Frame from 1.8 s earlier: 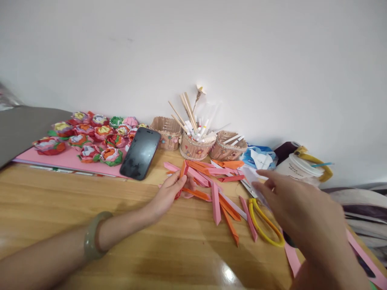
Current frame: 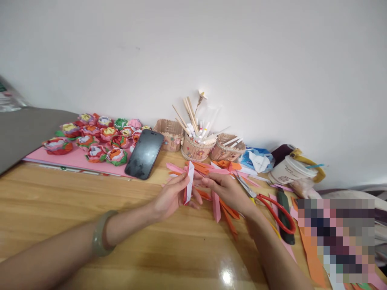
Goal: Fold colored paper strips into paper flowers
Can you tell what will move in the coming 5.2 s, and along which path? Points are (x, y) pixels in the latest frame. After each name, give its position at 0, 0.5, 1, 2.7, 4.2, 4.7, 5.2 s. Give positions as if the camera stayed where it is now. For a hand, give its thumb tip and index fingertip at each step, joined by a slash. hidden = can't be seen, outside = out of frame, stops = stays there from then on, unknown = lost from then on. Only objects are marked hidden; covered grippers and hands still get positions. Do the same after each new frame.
stack of folded colored paper strips: (189, 182) (185, 179) (187, 199) (175, 219) (183, 219) stops
left hand: (193, 176)/(202, 177) (189, 173)/(192, 178) (198, 189)/(194, 196) (167, 208)/(174, 210) (171, 217)/(170, 219) (170, 227)/(170, 228) (176, 213)/(181, 212)
right hand: (202, 178)/(208, 191) (257, 161)/(273, 151) (172, 232)/(188, 166) (193, 214)/(186, 213) unknown

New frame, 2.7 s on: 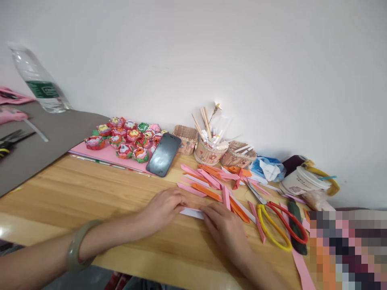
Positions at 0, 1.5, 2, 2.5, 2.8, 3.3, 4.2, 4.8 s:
stack of folded colored paper strips: (192, 213) (200, 212) stops
stack of folded colored paper strips: hidden hidden hidden (207, 192) (202, 190) (205, 176) (197, 189) (190, 173)
left hand: (183, 204)/(189, 207) (187, 212)/(185, 215) (185, 222)/(185, 224) (192, 209)/(195, 209) (196, 181)/(197, 184) (206, 185)/(205, 179) (198, 176)/(194, 179) (186, 163)/(186, 164)

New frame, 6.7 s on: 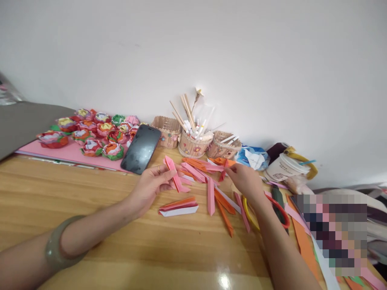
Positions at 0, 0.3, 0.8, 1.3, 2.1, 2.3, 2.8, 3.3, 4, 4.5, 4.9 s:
stack of folded colored paper strips: (174, 174) (174, 175) (176, 177) (183, 185) (174, 170) (173, 169) (174, 170) (179, 179) stops
folded red paper strip: (224, 170) (222, 169) (207, 164) hidden hidden hidden hidden hidden hidden hidden hidden
folded white paper strip: (229, 201) (229, 201) (229, 201) (229, 201) (229, 201) (229, 201) (228, 198) (193, 180) hidden hidden hidden
left hand: (178, 170)/(180, 172) (178, 171)/(177, 174) (180, 173)/(185, 172) (186, 185)/(186, 182) (178, 169)/(178, 169) (177, 168)/(178, 167) (176, 169)/(178, 169) (184, 180)/(186, 180) (184, 179)/(185, 179) (180, 172)/(179, 170) (179, 174)/(174, 175)
right hand: (228, 168)/(229, 175) (221, 171)/(225, 179) (208, 168)/(208, 176) (183, 187)/(189, 190) (235, 185)/(235, 190) (234, 194)/(232, 198) (231, 194)/(229, 199) (194, 182)/(193, 186) (182, 187)/(182, 179) (190, 178)/(185, 187) (186, 183)/(184, 168)

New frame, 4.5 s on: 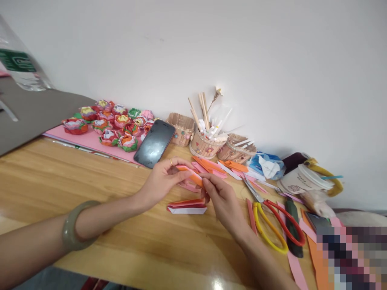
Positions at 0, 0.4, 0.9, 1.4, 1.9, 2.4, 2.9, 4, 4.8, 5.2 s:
stack of folded colored paper strips: (187, 207) (187, 207) (187, 207) (193, 205) (190, 199) (188, 202) (185, 202) stops
stack of folded colored paper strips: (190, 176) (192, 177) (196, 186) (188, 236) (189, 211) (188, 212) (189, 226) stops
bunch of folded orange and pink paper strips: hidden hidden hidden hidden hidden hidden hidden (221, 163) (184, 172) (185, 173)
left hand: (194, 172)/(193, 169) (194, 173)/(188, 173) (199, 182)/(189, 180) (187, 209)/(197, 194) (179, 196)/(186, 196) (188, 199)/(185, 199) (189, 188)/(197, 190) (188, 176)/(184, 181) (196, 178)/(195, 179) (193, 174)/(192, 176)
right hand: (203, 178)/(196, 187) (198, 183)/(197, 167) (205, 185)/(196, 186) (207, 226)/(205, 234) (203, 212)/(202, 216) (203, 216)/(200, 216) (207, 202)/(207, 203) (234, 169)/(229, 171) (195, 186)/(190, 189) (226, 172)/(222, 177)

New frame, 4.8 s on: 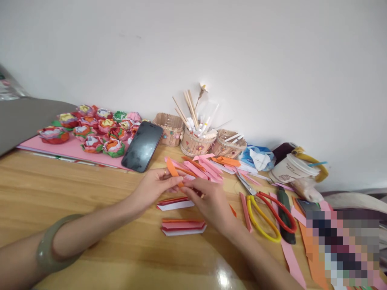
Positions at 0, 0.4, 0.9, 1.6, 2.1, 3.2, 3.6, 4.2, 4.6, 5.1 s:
bunch of folded orange and pink paper strips: (174, 172) (175, 173) (179, 179) (178, 169) (180, 173) (170, 161) (170, 161) (172, 163) (173, 164) (176, 166)
folded red paper strip: hidden hidden hidden hidden hidden hidden (207, 164) (207, 160) (214, 151) (182, 164)
left hand: (186, 178)/(185, 179) (183, 174)/(183, 175) (187, 182)/(185, 178) (183, 173)/(179, 171) (182, 174)/(179, 177) (173, 162)/(167, 164) (173, 162)/(167, 165) (175, 163)/(170, 168) (174, 164)/(171, 168) (177, 165)/(175, 170)
right hand: (186, 185)/(181, 190) (218, 169)/(215, 173) (189, 183)/(185, 183) (187, 185)/(183, 179) (190, 182)/(185, 176) (210, 178)/(207, 179) (214, 168)/(213, 172) (219, 169)/(216, 171) (227, 158)/(223, 160) (191, 179)/(190, 171)

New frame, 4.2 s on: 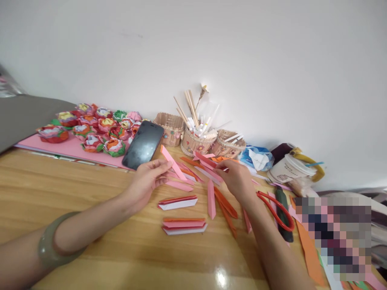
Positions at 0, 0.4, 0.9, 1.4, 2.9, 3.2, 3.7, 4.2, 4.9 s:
bunch of folded orange and pink paper strips: (173, 163) (174, 164) (177, 166) (179, 166) (181, 172) stops
folded red paper strip: (207, 160) (214, 151) (184, 164) (187, 163) hidden hidden hidden hidden hidden
left hand: (176, 163)/(171, 168) (175, 164)/(172, 168) (178, 165)/(176, 170) (179, 166)/(176, 170) (184, 173)/(180, 179) (185, 176)/(184, 175) stops
right hand: (219, 169)/(216, 171) (228, 159)/(223, 160) (193, 178)/(191, 171) (195, 174)/(192, 171) (185, 184)/(185, 195) (183, 186)/(187, 199) (182, 188)/(183, 197) (182, 186)/(187, 200) (182, 188)/(182, 198)

